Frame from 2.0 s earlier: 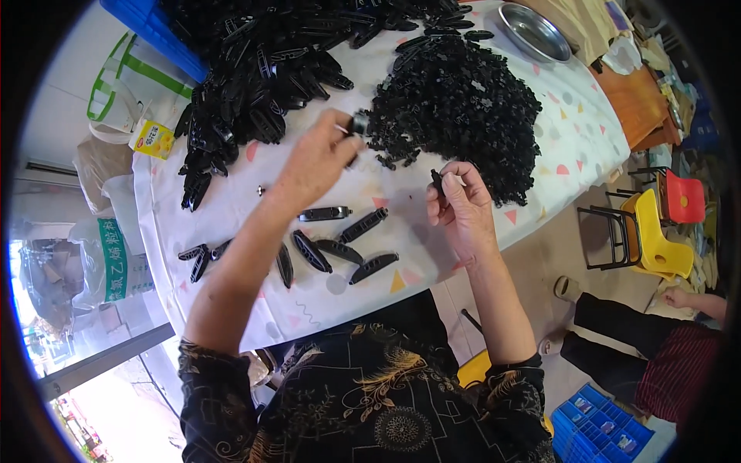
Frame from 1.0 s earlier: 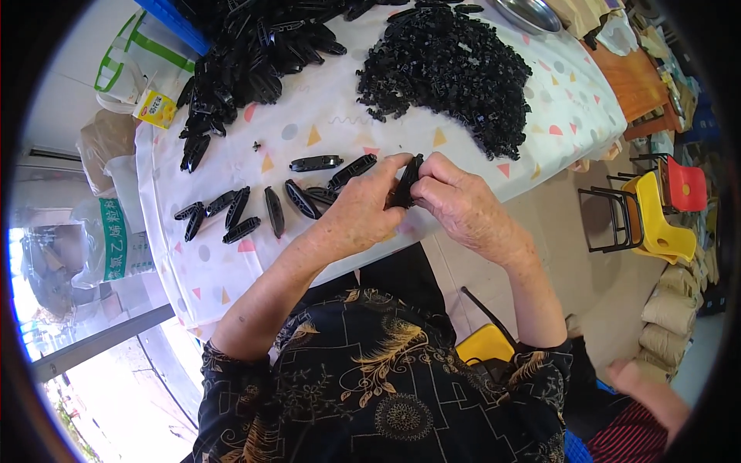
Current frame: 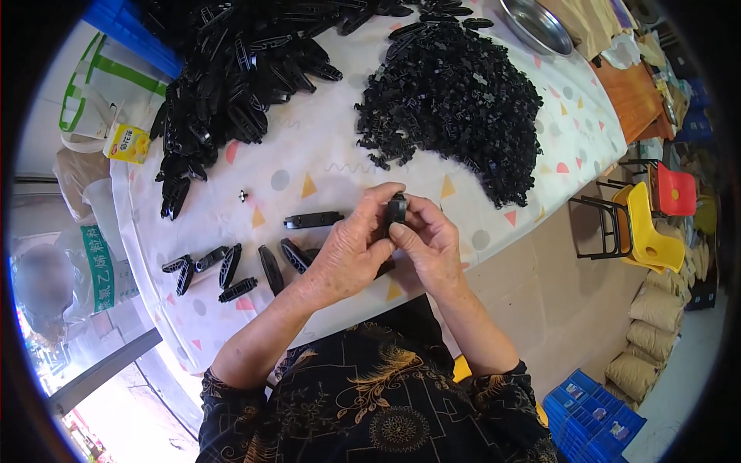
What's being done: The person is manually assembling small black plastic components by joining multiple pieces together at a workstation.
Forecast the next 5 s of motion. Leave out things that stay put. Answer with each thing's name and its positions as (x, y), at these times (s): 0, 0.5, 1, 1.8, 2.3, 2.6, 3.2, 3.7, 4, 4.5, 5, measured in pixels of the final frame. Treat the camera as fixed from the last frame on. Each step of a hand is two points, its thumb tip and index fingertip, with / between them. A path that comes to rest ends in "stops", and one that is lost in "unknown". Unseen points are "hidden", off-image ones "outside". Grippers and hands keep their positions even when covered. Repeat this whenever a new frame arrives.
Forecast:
black plastic hair clip: (396, 215) (354, 218) hidden hidden hidden hidden hidden hidden hidden hidden hidden
black plastic hair clip: (175, 265) (175, 265) (170, 269) (141, 293) stops
black plastic hair clip: (184, 278) (184, 278) (178, 283) (147, 307) stops
black plastic hair clip: (296, 257) (282, 251) hidden hidden hidden hidden hidden hidden hidden hidden hidden
black plastic hair clip: (383, 267) (357, 277) (238, 296) hidden hidden hidden hidden hidden hidden hidden hidden
black plastic hair clip: hidden hidden hidden (172, 204) (181, 191) (217, 199) (287, 206) (293, 222) (320, 240) (348, 270) (337, 260)
black plastic hair clip: hidden hidden hidden (164, 203) (175, 184) (215, 187) (279, 193) (283, 200) (276, 207) stops
small black plastic insert: hidden hidden hidden hidden hidden hidden (387, 162) (396, 203) (379, 236) hidden hidden
left hand: (391, 240)/(397, 188) (361, 255)/(359, 221) (245, 266)/(231, 253) (136, 299)/(128, 291) (189, 203)/(178, 182) (220, 214)/(213, 195) (283, 221)/(283, 210) (282, 224)/(281, 214) (331, 245)/(311, 225) (363, 283)/(348, 237) (354, 276)/(339, 234)
right hand: (392, 233)/(391, 200) (388, 299)/(371, 228) (286, 286)/(233, 244) (168, 299)/(140, 287) (204, 257)/(187, 237) (335, 175)/(335, 164) (394, 168)/(397, 164) (413, 207)/(407, 199) (389, 238)/(385, 232) (372, 276)/(369, 273) (357, 263)/(347, 234)

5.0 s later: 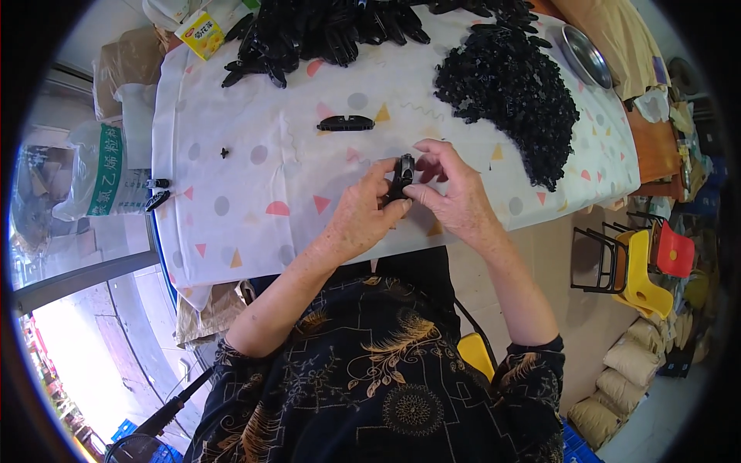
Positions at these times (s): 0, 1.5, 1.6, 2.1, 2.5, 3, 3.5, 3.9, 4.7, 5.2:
black plastic hair clip: (399, 179) (339, 130) (339, 132) (386, 172) (381, 197) (382, 188) (371, 171) (346, 166) (298, 157) (298, 157)
black plastic hair clip: (346, 123) (367, 124) (371, 123) (408, 155) (407, 168) (400, 164) (387, 152) (352, 149) (281, 148) (281, 148)
black plastic hair clip: hidden hidden hidden hidden hidden hidden hidden hidden (345, 52) (405, 120)
small black plastic insert: hidden (448, 113) (442, 118) (421, 161) hidden hidden hidden hidden hidden hidden
small black plastic insert: hidden hidden hidden hidden hidden hidden hidden hidden (484, 144) (483, 168)
left hand: (405, 205)/(399, 165) (339, 139)/(349, 122) (349, 141)/(356, 123) (408, 176)/(400, 152) (400, 174)/(406, 161) (401, 189)/(401, 160) (386, 181)/(385, 130) (309, 168)/(326, 142) (316, 61)/(337, 56) (398, 113)/(402, 103)
right hand: (412, 192)/(412, 161) (456, 117)/(458, 113) (447, 123)/(449, 120) (422, 167)/(422, 166) (429, 173)/(427, 175) (411, 175)/(412, 160) (385, 165)/(385, 150) (477, 140)/(479, 125) (488, 144)/(486, 138) (487, 173)/(488, 160)

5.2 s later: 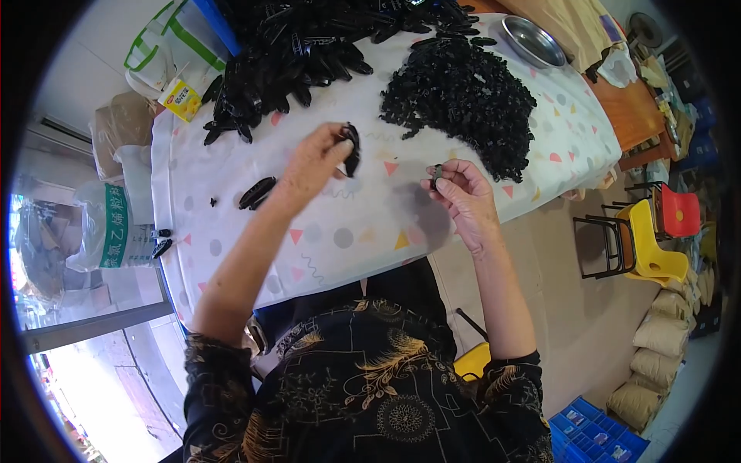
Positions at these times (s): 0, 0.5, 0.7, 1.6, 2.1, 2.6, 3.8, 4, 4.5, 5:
black plastic hair clip: (351, 149) (386, 198) (384, 197) (375, 188) (364, 171) (314, 150) stops
black plastic hair clip: hidden hidden hidden hidden hidden hidden (409, 190) (411, 193) (395, 190) (377, 169)
small black plastic insert: (437, 176) (404, 198) hidden hidden hidden hidden hidden hidden hidden hidden
small black plastic insert: hidden hidden hidden hidden hidden (415, 141) (426, 196) hidden hidden hidden
left hand: (347, 144)/(351, 134) (378, 184)/(392, 175) (377, 186)/(390, 173) (381, 213)/(379, 170) (368, 204)/(366, 152) (313, 131)/(328, 112) (404, 185)/(411, 163) (407, 190)/(415, 164) (400, 216)/(390, 166) (378, 198)/(375, 149)
right hand: (440, 179)/(440, 167) (410, 202)/(410, 198) (400, 203)/(402, 203) (385, 200)/(386, 185) (365, 189)/(365, 170) (426, 150)/(420, 137) (435, 193)/(433, 195) (430, 197)/(428, 198) (406, 197)/(405, 183) (377, 181)/(375, 166)

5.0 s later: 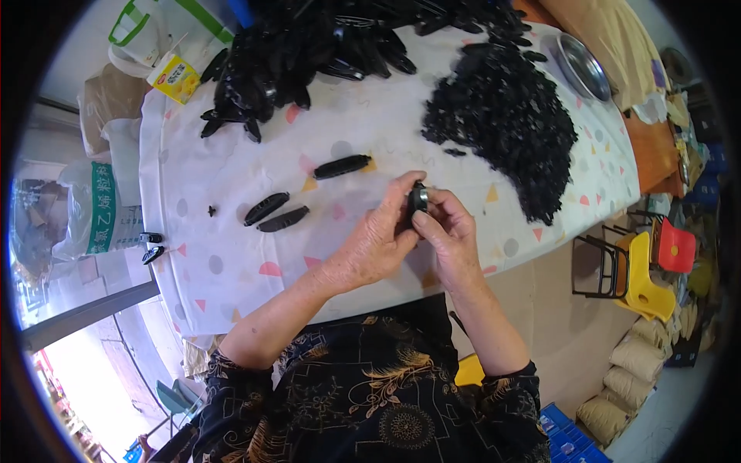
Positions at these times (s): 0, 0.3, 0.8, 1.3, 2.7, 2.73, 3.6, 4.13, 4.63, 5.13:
black plastic hair clip: (343, 167) (343, 167) (343, 167) (343, 167) (343, 167) (343, 167) (307, 192) stops
black plastic hair clip: (418, 203) (400, 235) (351, 218) (351, 218) (351, 218) (351, 218) (354, 204) (320, 212) stops
black plastic hair clip: hidden hidden (302, 85) (440, 212) (446, 228) (443, 225) (358, 232) (311, 237) stops
black plastic hair clip: hidden hidden hidden hidden hidden hidden hidden (338, 59) (398, 193) (407, 248)
small black plastic insert: (455, 152) (455, 152) (468, 159) (481, 221) hidden hidden hidden hidden hidden hidden
small black plastic insert: hidden hidden hidden hidden hidden hidden (431, 140) (443, 158) (451, 215) (431, 247)
left hand: (413, 232)/(418, 175) (377, 258)/(409, 208) (302, 101)/(315, 90) (441, 208)/(438, 183) (432, 254)/(438, 198) (431, 252)/(436, 195) (356, 222)/(370, 205) (332, 72)/(347, 61) (401, 184)/(395, 155) (404, 236)/(407, 216)
right hand: (417, 218)/(416, 197) (458, 187)/(459, 167) (472, 166)/(476, 158) (491, 223)/(486, 220) (445, 240)/(445, 209) (443, 237)/(441, 207) (439, 151)/(440, 139) (448, 162)/(449, 160) (455, 222)/(457, 218) (437, 253)/(437, 247)

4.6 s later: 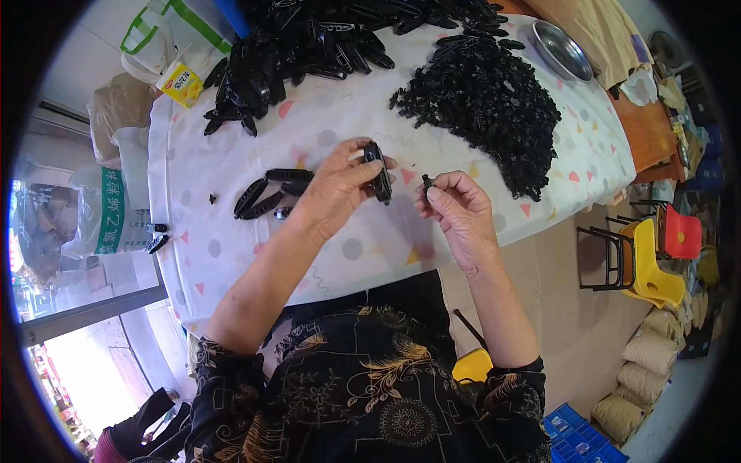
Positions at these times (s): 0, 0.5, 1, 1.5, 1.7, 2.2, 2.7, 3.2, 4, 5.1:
black plastic hair clip: (377, 171) (388, 218) (316, 260) (280, 296) (269, 302) (250, 285) (276, 264) (314, 242) hidden (220, 166)
black plastic hair clip: hidden hidden hidden hidden hidden hidden hidden hidden (254, 124) (380, 193)
small black plastic insert: (427, 185) (409, 216) (321, 265) hidden hidden hidden hidden hidden hidden hidden
small black plastic insert: hidden hidden hidden hidden hidden hidden hidden hidden (406, 107) (413, 186)
left hand: (377, 161)/(374, 139) (382, 207)/(386, 190) (305, 266)/(308, 226) (310, 296)/(303, 257) (297, 302)/(280, 267) (268, 295)/(243, 269) (289, 282)/(261, 251) (320, 269)/(292, 217) (244, 140)/(260, 124) (382, 210)/(378, 167)
right hand: (431, 192)/(434, 188) (415, 222)/(415, 216) (340, 267)/(333, 263) (300, 293)/(292, 294) (283, 295)/(275, 297) (266, 283)/(260, 278) (283, 275)/(284, 272) (310, 262)/(302, 239) (403, 112)/(416, 104) (413, 195)/(417, 189)

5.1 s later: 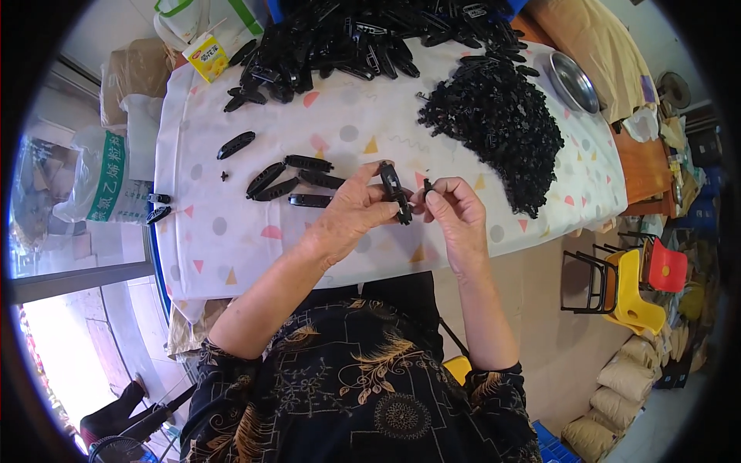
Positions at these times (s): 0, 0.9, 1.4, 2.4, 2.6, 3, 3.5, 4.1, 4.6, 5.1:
black plastic hair clip: (395, 192) (387, 204) (378, 186) (354, 169) stops
black plastic hair clip: hidden hidden hidden (385, 57) (387, 52) (399, 116) (386, 164) (425, 228) (421, 243) (418, 253)
small black plastic insert: hidden hidden hidden hidden hidden hidden (430, 163) (444, 221) (436, 216) hidden
left hand: (396, 207)/(395, 168) (379, 206)/(394, 193) (374, 207)/(378, 181) (381, 130)/(392, 113) (387, 72)/(396, 65) (382, 121)/(388, 116) (376, 147)/(393, 151) (417, 225)/(426, 202) (414, 229)/(433, 221) (415, 241)/(434, 239)
right hand: (426, 197)/(430, 193) (415, 221)/(402, 214) (386, 201)/(386, 174) (432, 118)/(433, 104) (433, 113)/(431, 100) (427, 105)/(424, 97) (428, 174)/(436, 166) (446, 234)/(452, 234) (452, 223)/(447, 218) (431, 245)/(428, 239)

